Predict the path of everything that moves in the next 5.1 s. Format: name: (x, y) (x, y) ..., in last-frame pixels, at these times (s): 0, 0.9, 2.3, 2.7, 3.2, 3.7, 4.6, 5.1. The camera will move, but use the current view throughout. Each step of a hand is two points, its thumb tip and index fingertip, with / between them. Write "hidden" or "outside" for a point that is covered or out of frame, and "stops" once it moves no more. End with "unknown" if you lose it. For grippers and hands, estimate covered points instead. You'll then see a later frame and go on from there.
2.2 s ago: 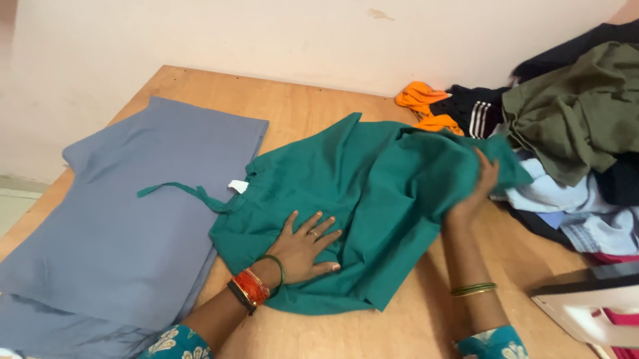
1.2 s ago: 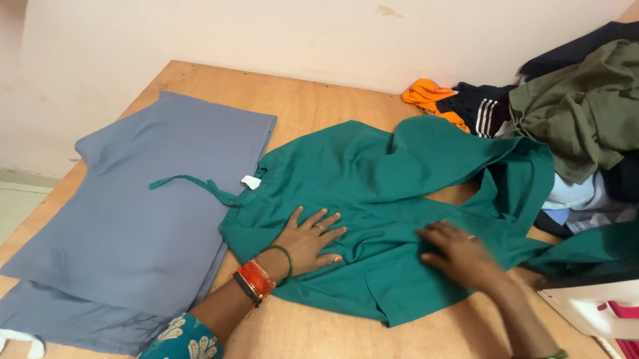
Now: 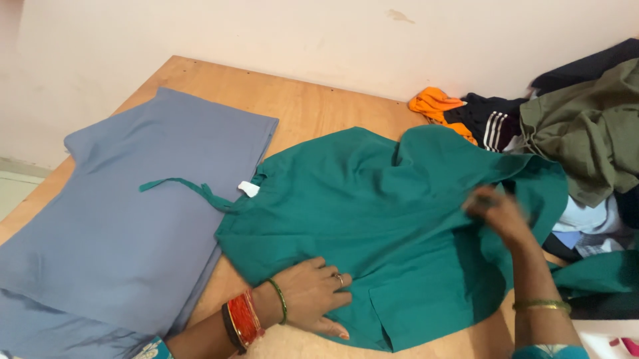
green drawstring pants: (384, 224) (397, 237) (392, 250) (396, 246) (398, 253) (394, 253) (402, 228) (402, 233)
left hand: (342, 339)/(335, 301) (325, 315)/(307, 302) (292, 201)/(290, 193) (334, 194)/(323, 170) (352, 209)/(347, 194) (320, 197)/(332, 192) (321, 210)/(322, 184) (298, 205)/(300, 178)
right hand: (465, 204)/(467, 196) (511, 298)/(508, 304) (434, 219)/(430, 210) (429, 219)/(431, 215) (434, 223)/(431, 216) (432, 223)/(430, 217) (464, 215)/(465, 191) (439, 259)/(451, 232)

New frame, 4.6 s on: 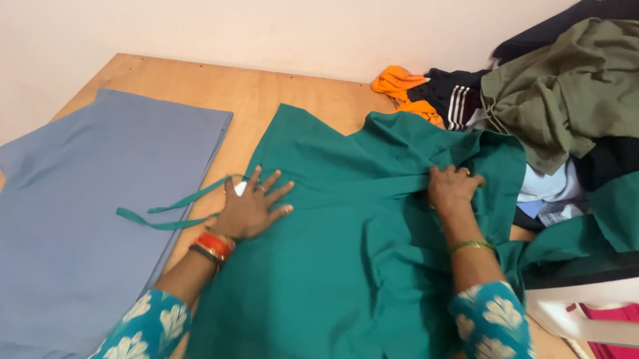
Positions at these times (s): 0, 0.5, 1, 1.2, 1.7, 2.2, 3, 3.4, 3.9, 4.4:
green drawstring pants: (374, 219) (374, 225) (380, 223) (381, 215) (383, 224) (395, 212) stops
pink and white clothes iron: (585, 309) (585, 309) (585, 309) (585, 309) (585, 309) (585, 309) (611, 285) (375, 312) (343, 244) (418, 237)
left hand: (288, 211)/(288, 183) (263, 209)/(262, 179) (315, 271)/(325, 232) (310, 261)/(316, 224) (305, 256)/(300, 219) (309, 246)/(303, 214) (329, 277)/(328, 242) (313, 232)/(296, 190) (313, 225)/(294, 188) (308, 277)/(307, 248)
right hand: (435, 198)/(435, 174) (413, 248)/(423, 218) (414, 204)/(418, 202) (399, 170)/(407, 161) (385, 265)/(394, 229) (439, 221)/(449, 201) (593, 276)/outside (366, 264)/(344, 233) (333, 198)/(322, 178) (412, 191)/(401, 169)

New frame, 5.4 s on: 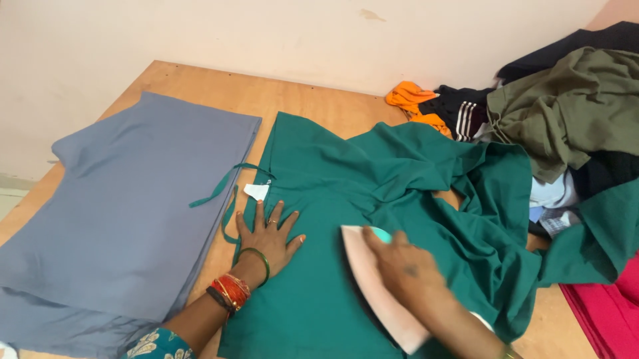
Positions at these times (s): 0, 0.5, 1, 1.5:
pink and white clothes iron: (387, 285) (436, 257) (411, 275) (374, 223)
right hand: (384, 250)/(369, 221) (438, 221)/(427, 196) (409, 239)/(393, 213) (369, 191)/(358, 169)

